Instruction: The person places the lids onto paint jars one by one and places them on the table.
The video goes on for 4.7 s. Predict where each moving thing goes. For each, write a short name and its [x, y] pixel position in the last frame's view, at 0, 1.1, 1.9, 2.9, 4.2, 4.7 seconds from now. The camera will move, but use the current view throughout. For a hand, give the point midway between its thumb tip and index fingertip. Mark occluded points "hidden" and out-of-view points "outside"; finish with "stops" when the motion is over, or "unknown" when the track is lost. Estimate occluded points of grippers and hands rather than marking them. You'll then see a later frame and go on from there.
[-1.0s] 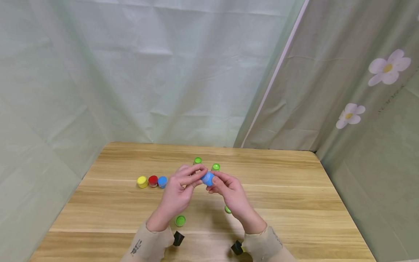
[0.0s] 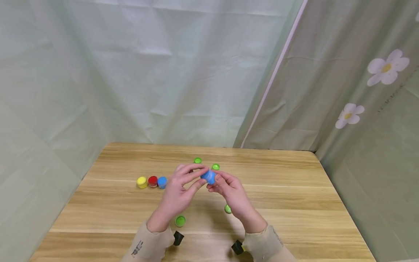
blue paint jar: [211, 178] [197, 177] [176, 182] [173, 184] hidden hidden
blue jar lid: [206, 175] [193, 174] [176, 179] [172, 181] hidden hidden
left hand: [200, 177] [190, 175] [171, 180] [168, 181] [186, 161] [192, 162]
right hand: [203, 175] [210, 169] [218, 173] [219, 174] [223, 172] [224, 172]

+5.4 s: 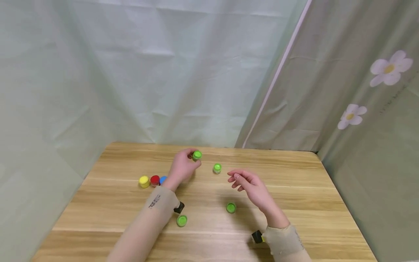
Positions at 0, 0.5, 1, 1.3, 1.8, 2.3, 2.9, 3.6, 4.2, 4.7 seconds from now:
green paint jar: [196, 156] [188, 167] [190, 171] [192, 170] [196, 172] [202, 174] [204, 177] [204, 179] [203, 181] [205, 183]
green jar lid: [231, 207] [231, 207] [230, 208] [229, 203] [228, 172] [218, 171] [213, 175] [211, 178] [211, 181] [212, 181]
left hand: [192, 157] [185, 167] [186, 171] [186, 171] [190, 174] [195, 176] [197, 178] [198, 179] [198, 181] [200, 183]
right hand: [224, 176] [220, 201] [221, 212] [221, 205] [219, 174] [209, 171] [205, 175] [203, 179] [202, 182] [204, 184]

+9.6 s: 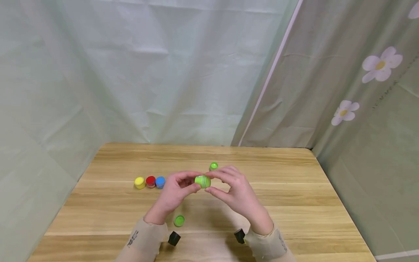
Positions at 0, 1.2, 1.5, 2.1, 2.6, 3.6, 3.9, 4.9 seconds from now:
green paint jar: [200, 181] [198, 179] [192, 172] [175, 176] [177, 180] [180, 186] [179, 185] hidden
green jar lid: [208, 182] [205, 179] [198, 171] [175, 172] [177, 176] [180, 183] [179, 182] hidden
left hand: [195, 181] [192, 180] [186, 173] [173, 174] [173, 179] [176, 185] [176, 184] [206, 167]
right hand: [198, 183] [200, 181] [209, 173] [211, 176] [217, 176] [221, 180] [222, 180] [233, 179]

